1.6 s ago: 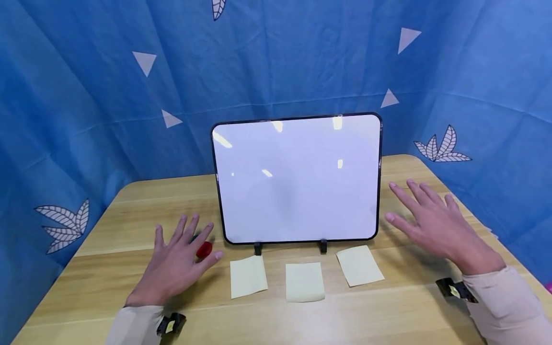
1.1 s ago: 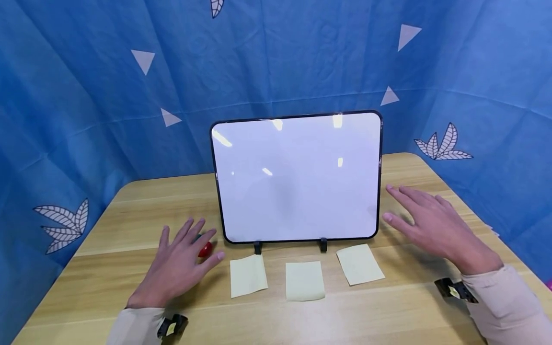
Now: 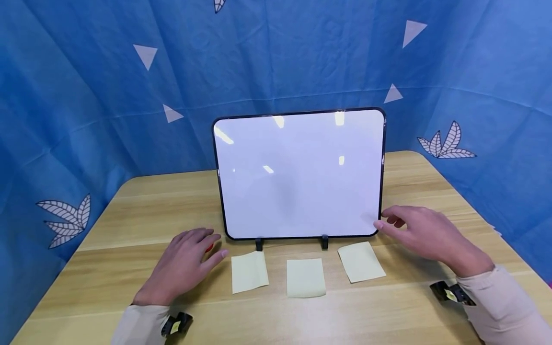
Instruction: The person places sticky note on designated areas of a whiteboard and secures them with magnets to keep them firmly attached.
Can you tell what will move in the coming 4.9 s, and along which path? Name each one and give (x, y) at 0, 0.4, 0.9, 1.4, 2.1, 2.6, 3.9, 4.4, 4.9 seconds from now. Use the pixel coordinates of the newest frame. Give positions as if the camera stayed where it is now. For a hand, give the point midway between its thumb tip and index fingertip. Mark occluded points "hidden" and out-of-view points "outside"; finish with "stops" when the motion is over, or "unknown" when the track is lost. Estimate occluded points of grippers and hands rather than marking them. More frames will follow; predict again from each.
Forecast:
pale yellow sticky note: (361, 262) (361, 262) (361, 262) (361, 262) (361, 264) (359, 269) (352, 259) (350, 245) (349, 237)
left hand: (219, 247) (212, 247) (199, 250) (191, 252) (191, 260) (191, 265) (187, 266) stops
right hand: (376, 224) (375, 234) (366, 243) (365, 252) (365, 257) (362, 261) (360, 252) (357, 242) (356, 236)

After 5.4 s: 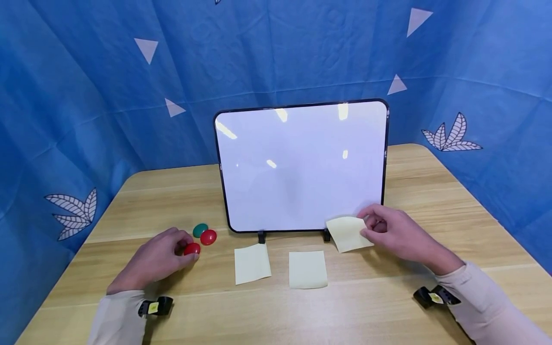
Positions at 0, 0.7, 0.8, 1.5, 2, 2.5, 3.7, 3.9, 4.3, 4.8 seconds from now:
pale yellow sticky note: (349, 234) (350, 227) (351, 226) (354, 219) (358, 212) (361, 206) (363, 183) stops
round red magnet: (191, 249) (192, 247) (192, 246) (193, 241) (194, 235) (213, 227) (248, 213) (262, 208) (284, 197) (302, 194)
left hand: (192, 254) (192, 252) (192, 251) (192, 246) (191, 239) (211, 231) (246, 221) (260, 215) (284, 205) (301, 199)
right hand: (357, 228) (359, 217) (359, 214) (362, 214) (367, 205) (369, 194) (376, 171) stops

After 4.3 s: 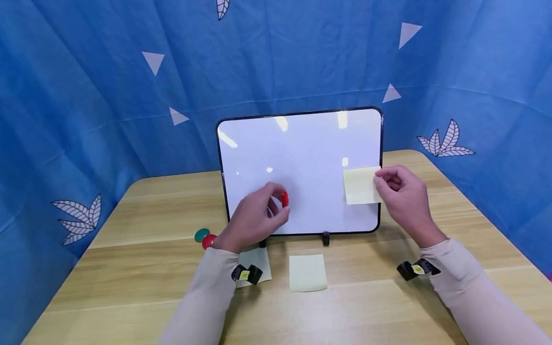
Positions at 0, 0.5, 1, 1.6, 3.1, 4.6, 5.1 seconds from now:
round red magnet: (285, 199) (302, 197) (313, 190) (325, 184) (346, 168) (356, 166) (359, 166)
left hand: (284, 208) (301, 202) (312, 196) (326, 188) (344, 167) (351, 167) (352, 166)

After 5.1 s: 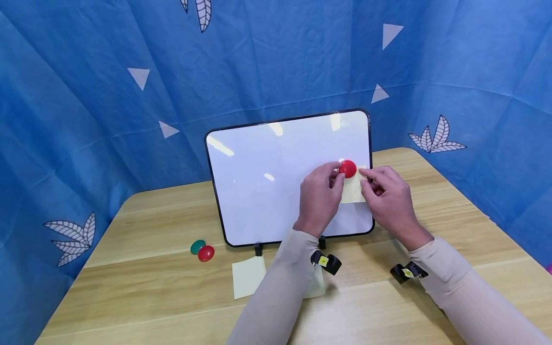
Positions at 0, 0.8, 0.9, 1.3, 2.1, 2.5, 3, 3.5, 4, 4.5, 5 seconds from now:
pale yellow sticky note: (315, 285) (315, 285) (315, 285) (315, 285) (315, 285) (315, 285) (315, 285) (315, 285) (315, 285) (315, 285) (302, 282)
left hand: (341, 169) (339, 173) (335, 172) (331, 171) (333, 184) (317, 192) (297, 210) (278, 223) (255, 229) (239, 231) (215, 234)
right hand: (359, 176) (359, 177) (360, 176) (361, 178) (352, 187) (336, 199) (311, 230) (307, 257) (309, 265) (313, 270) (312, 270)

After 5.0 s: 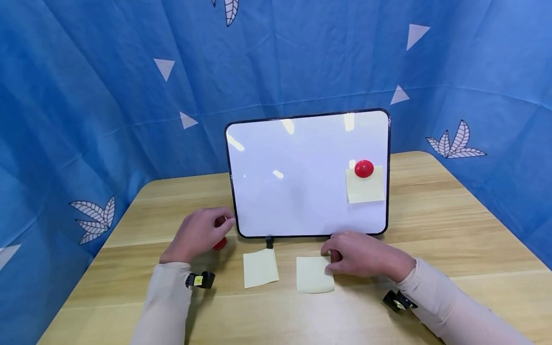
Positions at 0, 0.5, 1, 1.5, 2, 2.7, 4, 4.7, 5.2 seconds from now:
pale yellow sticky note: (315, 274) (318, 271) (318, 271) (320, 268) (323, 267) (326, 274) (325, 262) (323, 257) (323, 254)
round green magnet: hidden hidden hidden (212, 232) (212, 232) (211, 232) (210, 229) (209, 222) (212, 219)
left hand: (229, 224) (219, 230) (212, 232) (208, 233) (208, 234) (208, 234) (208, 232) (207, 219) (207, 215)
right hand: (322, 266) (323, 265) (325, 266) (326, 264) (324, 261) (327, 267) (323, 253) (320, 251) (320, 247)

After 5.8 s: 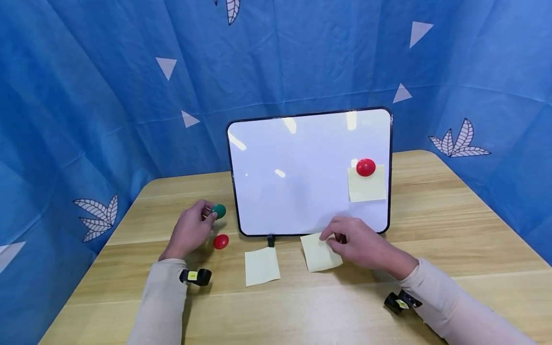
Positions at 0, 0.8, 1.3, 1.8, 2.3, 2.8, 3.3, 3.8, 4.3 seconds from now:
pale yellow sticky note: (321, 251) (323, 248) (324, 242) (323, 237) (323, 238) (323, 239) (326, 233) (329, 227) (327, 205)
round green magnet: (218, 211) (219, 203) (222, 198) (232, 198) (242, 201) (252, 205) (259, 209) (266, 212) (272, 206)
left hand: (211, 212) (211, 202) (215, 196) (225, 197) (236, 201) (246, 206) (254, 210) (262, 213) (267, 205)
right hand: (322, 244) (324, 238) (324, 234) (327, 229) (327, 231) (326, 232) (330, 226) (335, 219) (334, 197)

